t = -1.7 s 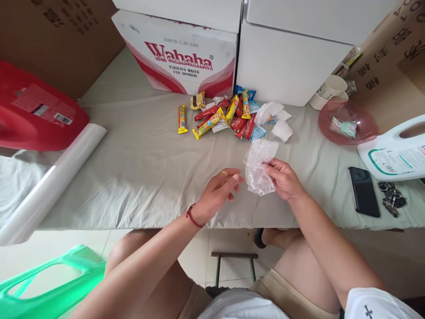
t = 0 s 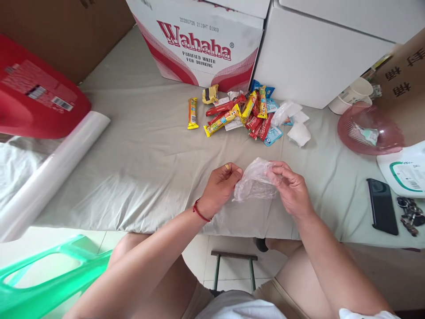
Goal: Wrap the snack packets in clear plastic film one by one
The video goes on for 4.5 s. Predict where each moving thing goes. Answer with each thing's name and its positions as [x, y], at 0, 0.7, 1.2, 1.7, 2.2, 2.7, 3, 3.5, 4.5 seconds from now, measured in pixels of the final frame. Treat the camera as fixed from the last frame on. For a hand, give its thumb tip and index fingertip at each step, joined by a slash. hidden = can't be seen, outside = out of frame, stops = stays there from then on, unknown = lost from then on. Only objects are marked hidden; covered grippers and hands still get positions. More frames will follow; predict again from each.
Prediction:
clear plastic film sheet: [256, 180] [248, 178] [251, 175] [254, 172] [253, 176] [252, 162] [250, 161] [250, 163] [260, 167]
left hand: [245, 167]/[239, 179] [234, 153]/[231, 166] [241, 162]/[237, 173] [239, 156]/[233, 162] [244, 165]/[239, 171] [219, 140]/[210, 149] [204, 138]/[198, 147] [224, 150]/[222, 157] [248, 175]/[241, 176]
right hand: [267, 175]/[263, 176] [273, 166]/[272, 167] [255, 176]/[257, 183] [283, 162]/[286, 168] [274, 167]/[276, 171] [291, 161]/[293, 166] [298, 159]/[300, 162] [257, 182]/[256, 180] [267, 171]/[269, 175]

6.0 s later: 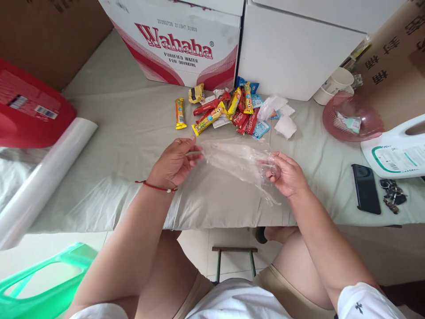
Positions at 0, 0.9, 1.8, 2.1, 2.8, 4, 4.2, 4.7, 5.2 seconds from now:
clear plastic film sheet: [238, 165] [236, 178] [235, 178] [233, 182] [242, 181] [245, 176] [244, 179] [241, 183] [243, 179]
white snack packet with orange sticks: [221, 121] [221, 121] [221, 121] [221, 121] [221, 121] [221, 121] [221, 121] [217, 118] [242, 140]
left hand: [202, 137]/[192, 142] [207, 149]/[205, 163] [197, 166]/[192, 174] [199, 167]/[204, 158] [235, 212]/[233, 177] [224, 176]/[223, 158] [227, 178]/[225, 161] stops
right hand: [266, 155]/[273, 159] [272, 152]/[280, 154] [265, 173]/[271, 175] [262, 173]/[268, 176] [269, 159]/[275, 161] [237, 248]/[223, 233] [255, 175]/[250, 175] [220, 118]/[220, 119] [267, 133]/[277, 138]

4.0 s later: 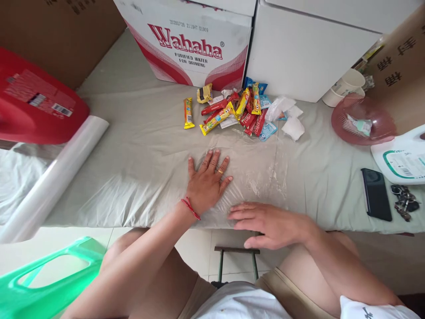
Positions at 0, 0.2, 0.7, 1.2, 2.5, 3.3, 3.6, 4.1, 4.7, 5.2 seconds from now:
clear plastic film sheet: [251, 177] [250, 181] [248, 185] [249, 180] [249, 187] [246, 190] [246, 189] [243, 190] [237, 189] [235, 191]
white snack packet with orange sticks: [229, 122] [229, 122] [225, 120] [251, 142] [221, 164] [221, 164] [221, 164] [221, 164] hidden hidden
white snack packet with orange sticks: hidden hidden hidden hidden hidden [240, 104] [243, 125] [248, 168] [238, 166] [238, 168]
left hand: [230, 177]/[229, 159] [233, 179]/[232, 162] [232, 178]/[232, 162] [230, 179]/[229, 163] [228, 178]/[226, 162] [226, 178]/[225, 163] [225, 181]/[222, 166] [208, 155]/[202, 148] [207, 154]/[206, 156] [205, 154]/[203, 154]
right hand: [244, 250]/[229, 234] [263, 177]/[257, 177] [227, 119]/[227, 121] [276, 135]/[286, 140] [234, 121]/[236, 115] [242, 106]/[245, 111] [264, 133]/[260, 136] [265, 168]/[259, 168] [240, 177]/[241, 159] [236, 177]/[234, 160]

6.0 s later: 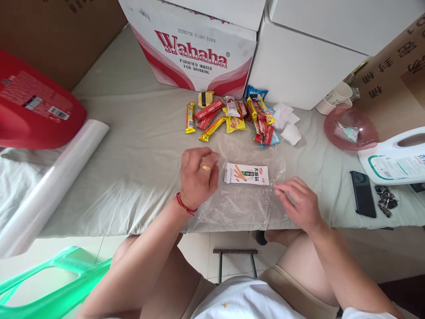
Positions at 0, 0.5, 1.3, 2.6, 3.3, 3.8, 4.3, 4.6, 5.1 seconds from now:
clear plastic film sheet: [242, 193] [245, 194] [254, 189] [246, 193] [240, 195] [239, 198] [234, 198] [238, 202] [239, 200]
left hand: [216, 164]/[221, 156] [210, 172]/[228, 159] [224, 167]/[238, 166] [210, 168]/[204, 174] [200, 167]/[207, 163] [212, 177]/[226, 163] [194, 172]/[196, 179] [225, 189]/[232, 185] [223, 188]/[235, 188]
right hand: [277, 192]/[270, 190] [269, 225]/[265, 210] [231, 225]/[226, 207] [223, 233]/[207, 214] [246, 166]/[243, 146] [255, 180]/[247, 179] [250, 206]/[242, 195] [247, 205]/[241, 195] [249, 230]/[245, 213]

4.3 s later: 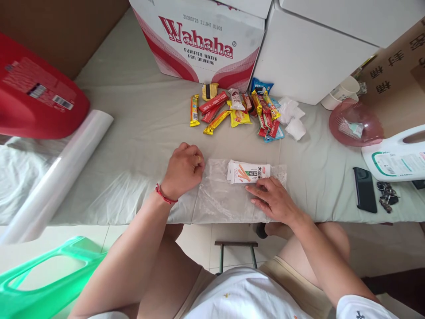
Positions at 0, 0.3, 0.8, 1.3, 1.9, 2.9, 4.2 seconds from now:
clear plastic film sheet: [238, 191] [241, 196] [242, 195] [247, 194] [242, 177] [230, 170] [252, 177]
left hand: [199, 165]/[201, 172] [231, 182]/[238, 177] [227, 181]/[239, 182] [226, 184]/[240, 185] [235, 191]/[239, 171] [190, 160]/[191, 157] [242, 184]/[255, 179]
right hand: [253, 199]/[246, 188] [251, 198]/[245, 189] [252, 222]/[249, 206] [274, 211]/[266, 211] [260, 161]/[257, 163] [260, 164]/[260, 165] [276, 182]/[282, 182]

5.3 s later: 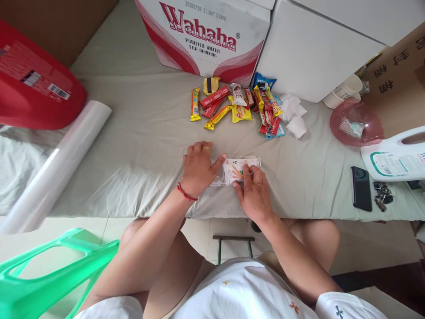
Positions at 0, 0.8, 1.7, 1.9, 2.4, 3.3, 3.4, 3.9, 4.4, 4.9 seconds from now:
clear plastic film sheet: [234, 172] [230, 168] [240, 162] [242, 161] [241, 163] [241, 164] [241, 164] [238, 164] [240, 162] [246, 159]
white snack packet with orange sticks: [240, 170] [235, 163] [242, 160] [244, 160] [242, 162] [242, 164] [242, 163] [238, 164] [240, 162] [246, 159]
left hand: [221, 156]/[213, 145] [215, 173]/[213, 171] [231, 168]/[240, 151] [235, 167]/[241, 156] [227, 161]/[237, 154] [225, 158]/[232, 158] [225, 157]/[231, 157] [221, 159]/[231, 158] unknown
right hand: [234, 182]/[241, 163] [236, 177]/[229, 165] [245, 177]/[232, 167] [251, 177]/[239, 175] [249, 177]/[234, 171] [244, 189]/[237, 173] [247, 182]/[236, 167] [250, 166]/[241, 161] [247, 164]/[245, 163] [251, 165]/[249, 161]

